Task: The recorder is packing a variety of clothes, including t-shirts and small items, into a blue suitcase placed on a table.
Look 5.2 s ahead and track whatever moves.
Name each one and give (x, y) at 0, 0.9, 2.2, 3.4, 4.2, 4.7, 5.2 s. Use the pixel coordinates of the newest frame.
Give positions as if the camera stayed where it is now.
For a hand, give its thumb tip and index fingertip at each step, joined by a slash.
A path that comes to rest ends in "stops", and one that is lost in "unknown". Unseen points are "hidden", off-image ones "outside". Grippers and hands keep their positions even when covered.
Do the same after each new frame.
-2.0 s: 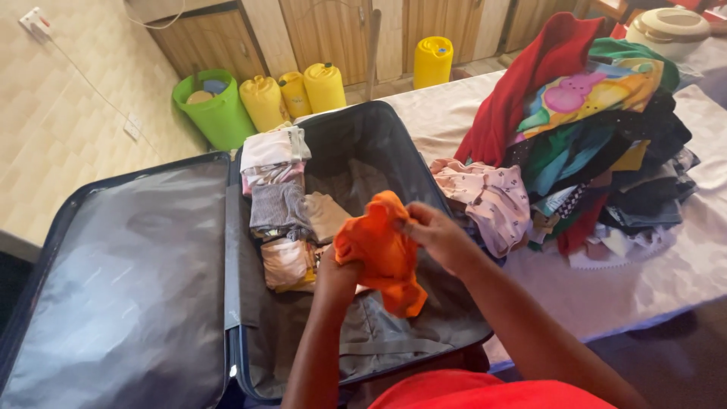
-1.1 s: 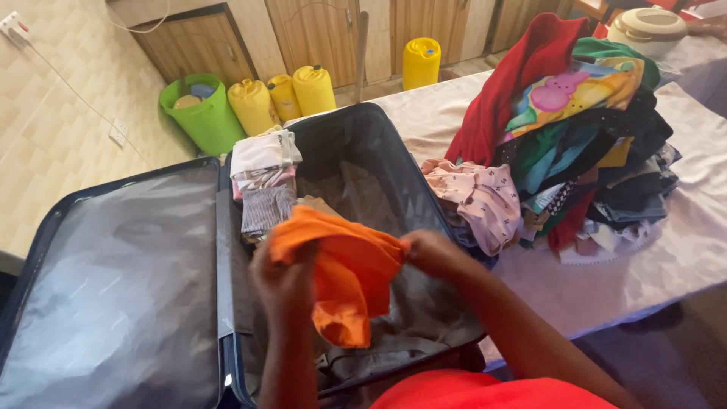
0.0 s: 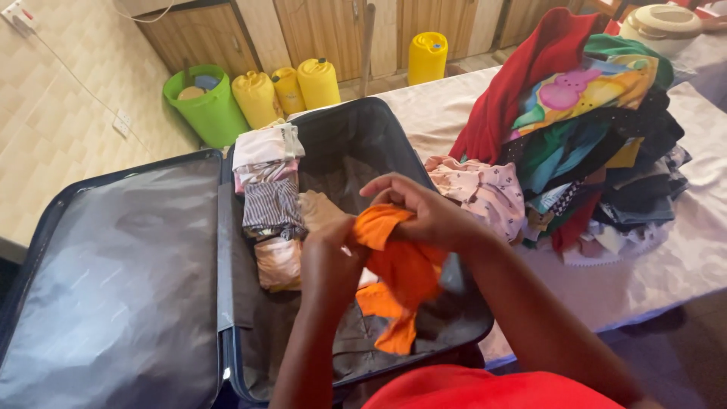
orange garment: (400, 267) (372, 237) (390, 228) (466, 188) stops
white T-shirt with lettering: (367, 277) (367, 277) hidden (344, 255) (379, 233) (368, 241) (367, 238)
left hand: (373, 242)/(362, 224) (326, 224)/(330, 220) (382, 223)/(379, 202) (351, 273)/(354, 272) (347, 236)/(366, 235) (412, 244)/(407, 243) (306, 225)/(341, 215)
right hand: (387, 230)/(365, 201) (420, 203)/(420, 172) (416, 266)/(394, 234) (367, 283)/(365, 249) (398, 204)/(384, 214) (396, 209)/(382, 211) (402, 273)/(406, 288)

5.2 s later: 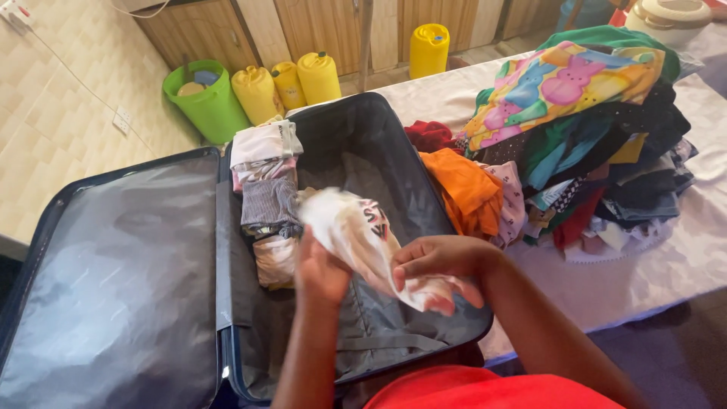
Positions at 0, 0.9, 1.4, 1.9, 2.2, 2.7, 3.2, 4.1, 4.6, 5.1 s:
white T-shirt with lettering: (363, 241) (379, 236) (366, 245) (396, 275) (494, 167) (481, 196) stops
cream baby garment: (306, 199) (306, 199) (306, 199) (306, 199) (306, 199) (306, 199) (310, 192) (347, 212) (339, 224) (354, 233)
left hand: (303, 227)/(338, 216) (340, 234)/(349, 222) (284, 238)/(301, 226) (340, 233)/(357, 232) (407, 257)/(419, 252) (361, 261)/(352, 255) (329, 233)/(324, 228) (355, 223)/(356, 222) (364, 250)/(345, 226) (333, 223)/(345, 238)
right hand: (398, 277)/(403, 291) (431, 185)/(420, 179) (441, 194)/(444, 187) (410, 232)/(385, 230) (505, 122)/(489, 101) (387, 245)/(393, 221) (391, 257)/(393, 237) (362, 243)/(366, 231) (380, 193)/(367, 208) (392, 222)/(388, 219)

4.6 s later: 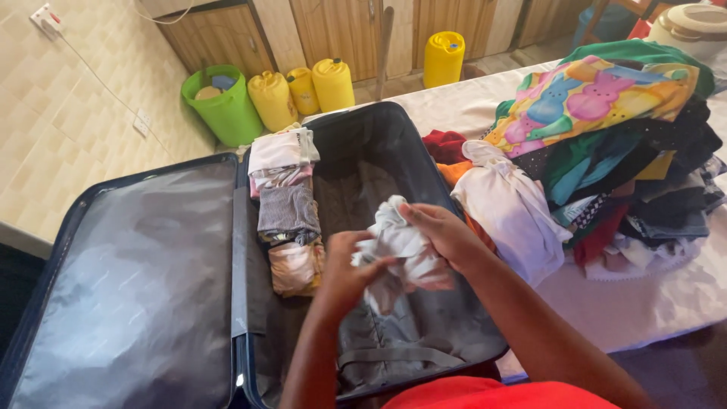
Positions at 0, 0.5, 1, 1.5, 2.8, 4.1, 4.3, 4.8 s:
cream baby garment: (398, 250) (401, 254) (339, 280) (366, 284) (518, 174) (472, 186) stops
grey striped garment: (287, 210) (287, 210) (287, 210) (287, 210) (287, 210) (378, 233) (398, 254) (440, 289)
left hand: (390, 260)/(371, 236) (358, 232)/(369, 247) (331, 219)/(339, 225) (257, 232)/(267, 223) (391, 243)/(410, 239) (361, 231)/(368, 227) (342, 222)/(350, 214) (395, 268)/(394, 245)
right hand: (408, 204)/(393, 218) (418, 233)/(414, 229) (424, 243)/(410, 217) (434, 220)/(435, 222) (498, 148)/(512, 95) (377, 260)/(382, 226) (396, 240)/(391, 227) (407, 258)/(403, 252)

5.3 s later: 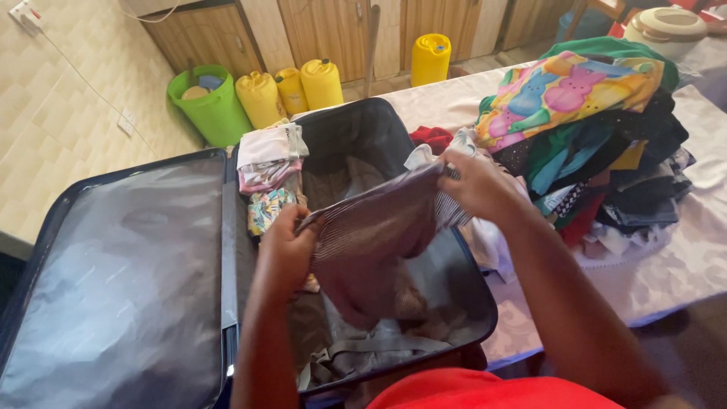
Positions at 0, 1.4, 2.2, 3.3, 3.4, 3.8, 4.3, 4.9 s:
grey striped garment: (377, 244) (470, 183) (461, 185) stops
pale pink baby pants: (280, 254) (280, 254) (277, 260) (358, 245) (368, 244) (374, 236) (352, 229) (365, 243)
left hand: (320, 219)/(313, 224) (384, 236)/(401, 229) (325, 274)/(311, 259) (338, 240)/(346, 228) (346, 236)/(346, 225) (368, 242)/(359, 221) (283, 228)/(287, 211) (358, 237)/(371, 236)
right hand: (446, 179)/(445, 166) (471, 173)/(488, 150) (388, 246)/(395, 229) (387, 211)/(368, 227) (385, 218)/(368, 222) (380, 237)/(367, 226) (417, 196)/(404, 191) (375, 228)/(367, 221)

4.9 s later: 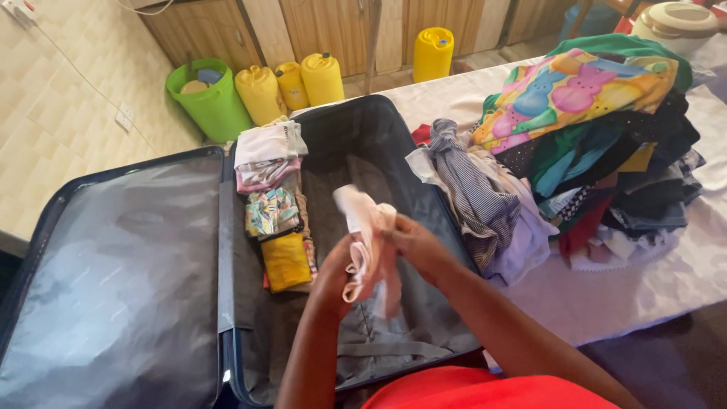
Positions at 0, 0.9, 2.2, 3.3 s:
pale pink baby pants: (368, 244) (397, 242) (497, 158) (497, 158)
small yellow garment: (285, 261) (285, 261) (285, 261) (341, 243)
left hand: (361, 239)/(374, 237) (344, 232)/(351, 227) (436, 254)/(428, 247) (318, 237)/(317, 235)
right hand: (379, 230)/(371, 222) (435, 213)/(438, 216) (457, 195)/(472, 169) (345, 236)/(346, 231)

